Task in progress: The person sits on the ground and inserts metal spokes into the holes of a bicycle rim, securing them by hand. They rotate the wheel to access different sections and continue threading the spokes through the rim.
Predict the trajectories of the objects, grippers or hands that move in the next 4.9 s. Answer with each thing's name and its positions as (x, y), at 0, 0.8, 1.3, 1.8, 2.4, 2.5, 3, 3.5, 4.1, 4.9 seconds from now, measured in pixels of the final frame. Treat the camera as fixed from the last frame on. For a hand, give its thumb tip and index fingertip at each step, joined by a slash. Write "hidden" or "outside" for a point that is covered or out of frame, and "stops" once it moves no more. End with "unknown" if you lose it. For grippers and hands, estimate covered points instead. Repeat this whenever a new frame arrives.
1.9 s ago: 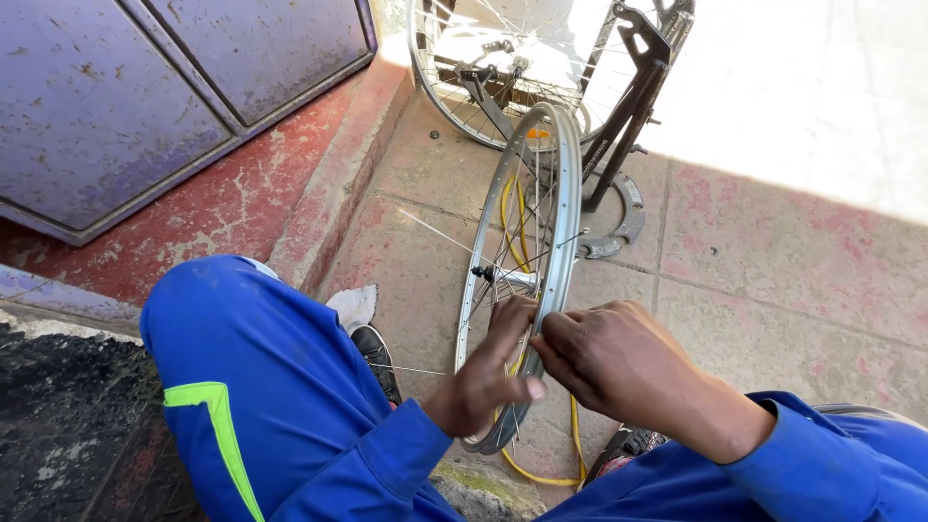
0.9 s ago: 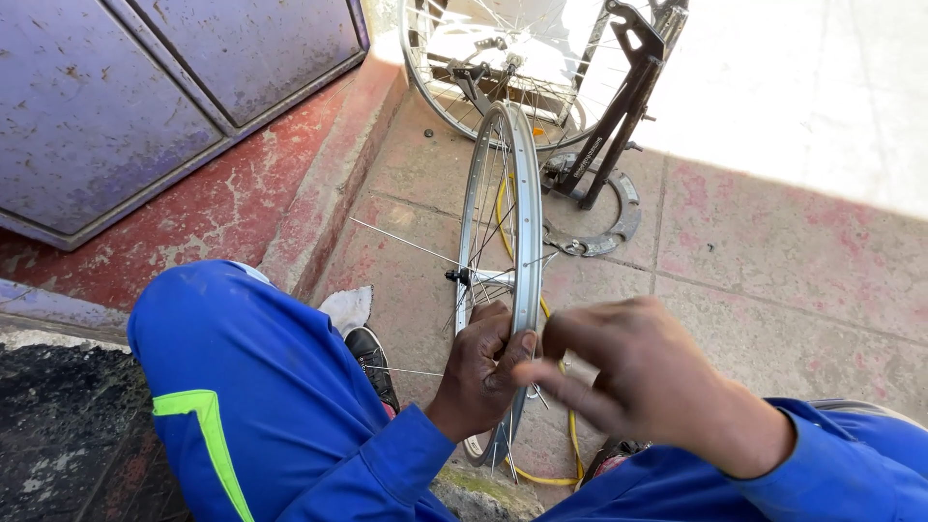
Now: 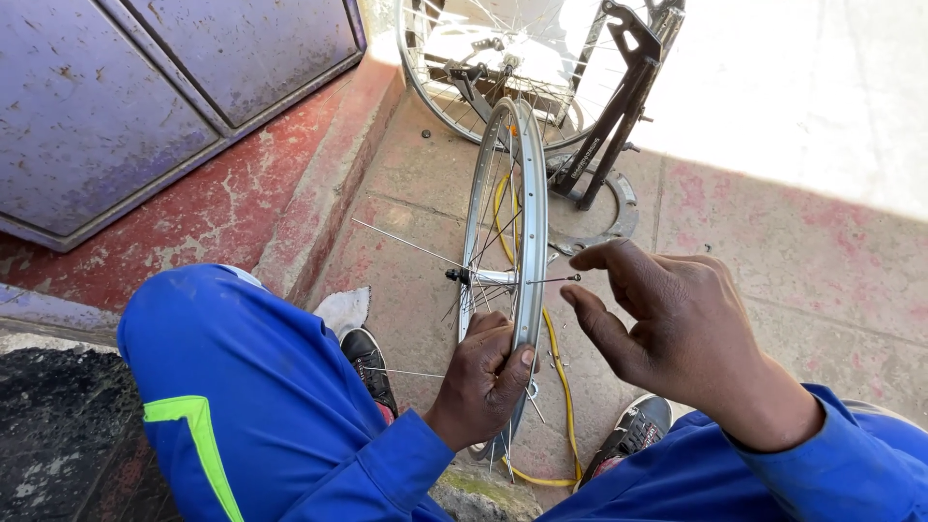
silver bicycle rim: (505, 276) (510, 280) (508, 279) (507, 279) (513, 270) (511, 259) (511, 267) (518, 262) (514, 254) (527, 259)
wheel hub with spokes: (489, 277) (494, 281) (492, 281) (491, 281) (491, 270) (495, 260) (501, 279) (503, 281) (501, 273) (510, 285)
left hand: (529, 351)/(515, 376) (533, 358)/(518, 380) (531, 358)/(515, 382) (531, 356)/(519, 378) (536, 363)/(530, 371) (536, 357)/(531, 345) (543, 356)/(549, 319) (530, 383)/(543, 374) (532, 382)/(536, 372) (538, 401)/(539, 400)
right hand: (563, 296)/(584, 268) (566, 295)/(584, 288) (579, 297)/(585, 287) (613, 275)/(588, 294) (564, 304)/(582, 354) (564, 306)/(587, 356) (532, 364)/(561, 392) (651, 251)/(649, 314) (584, 287)/(616, 327) (579, 256)/(586, 291)

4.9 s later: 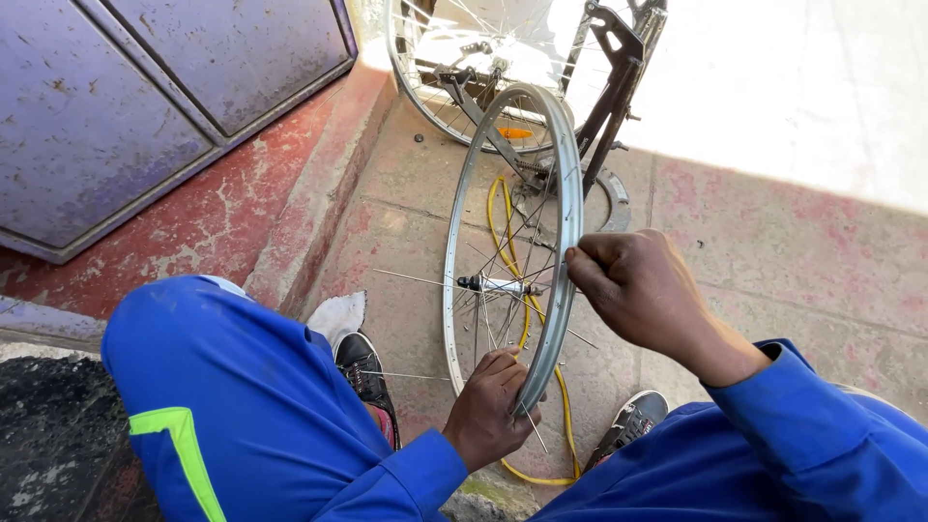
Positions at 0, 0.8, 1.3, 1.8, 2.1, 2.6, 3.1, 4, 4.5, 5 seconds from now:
silver bicycle rim: (516, 261) (504, 291) (519, 307) (499, 301) (511, 273) (525, 268) stops
wheel hub with spokes: (500, 287) (494, 310) (492, 309) (490, 309) stops
left hand: (531, 401)/(531, 400) (495, 283)/(481, 230) (542, 337)/(559, 249) (525, 320)/(524, 242) (510, 341)/(527, 260) (527, 370)/(528, 291) (530, 374)/(535, 291) stops
right hand: (565, 256)/(574, 291) (520, 343)/(559, 373) (518, 400)/(530, 402) (503, 437)/(524, 434) (498, 462)/(545, 463) (542, 289)/(570, 283) (562, 292)/(548, 276) (637, 209)/(621, 245) (614, 214)/(595, 237) (576, 243)/(594, 266)

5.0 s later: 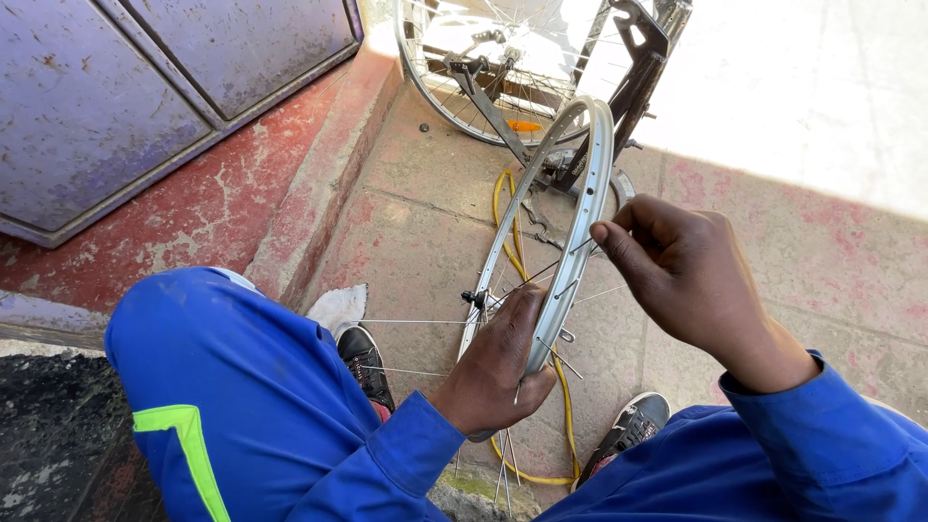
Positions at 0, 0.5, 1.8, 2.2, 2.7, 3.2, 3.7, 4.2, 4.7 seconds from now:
right hand: (596, 235)/(613, 259) (625, 251)/(603, 244) (601, 231)/(614, 239) (611, 237)/(599, 229) (602, 231)/(605, 235) (587, 229)/(588, 212) (587, 233)/(585, 221) (580, 238)/(576, 233) (658, 182)/(640, 198)

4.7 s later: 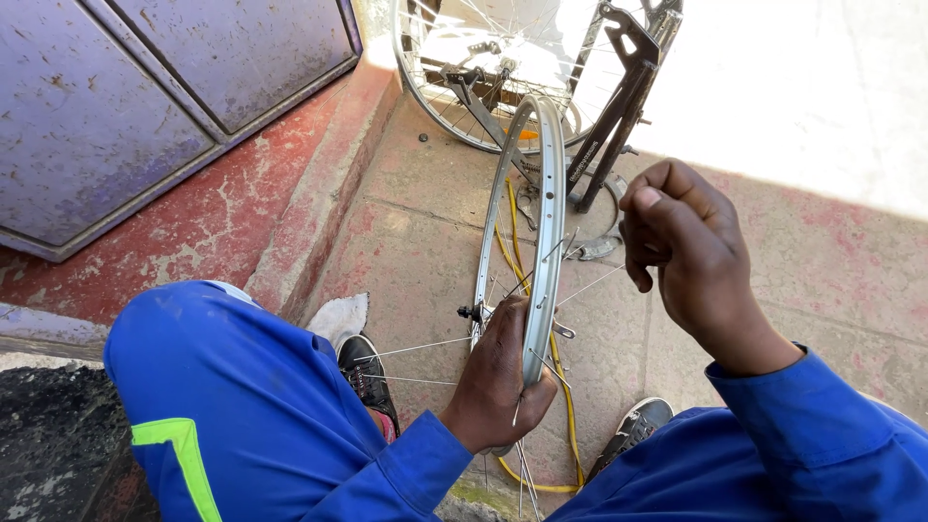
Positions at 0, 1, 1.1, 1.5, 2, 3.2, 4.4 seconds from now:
silver bicycle rim: (522, 267) (512, 268) (512, 268) (507, 268) (483, 280) (491, 283) (494, 235)
wheel hub with spokes: (484, 315) (475, 305) (474, 305) (471, 301) (503, 314) (514, 304) (525, 280)
left hand: (539, 376)/(547, 315) (530, 364)/(532, 295) (529, 363)/(531, 295) (533, 363)/(526, 289) (496, 348)/(505, 287) (516, 336)/(514, 265) (496, 304)/(480, 254)
right hand: (645, 194)/(627, 210) (553, 292)/(547, 311) (551, 294)/(548, 316) (539, 313)/(536, 325) (544, 327)/(544, 344) (531, 316)/(521, 285) (532, 306)/(557, 308)

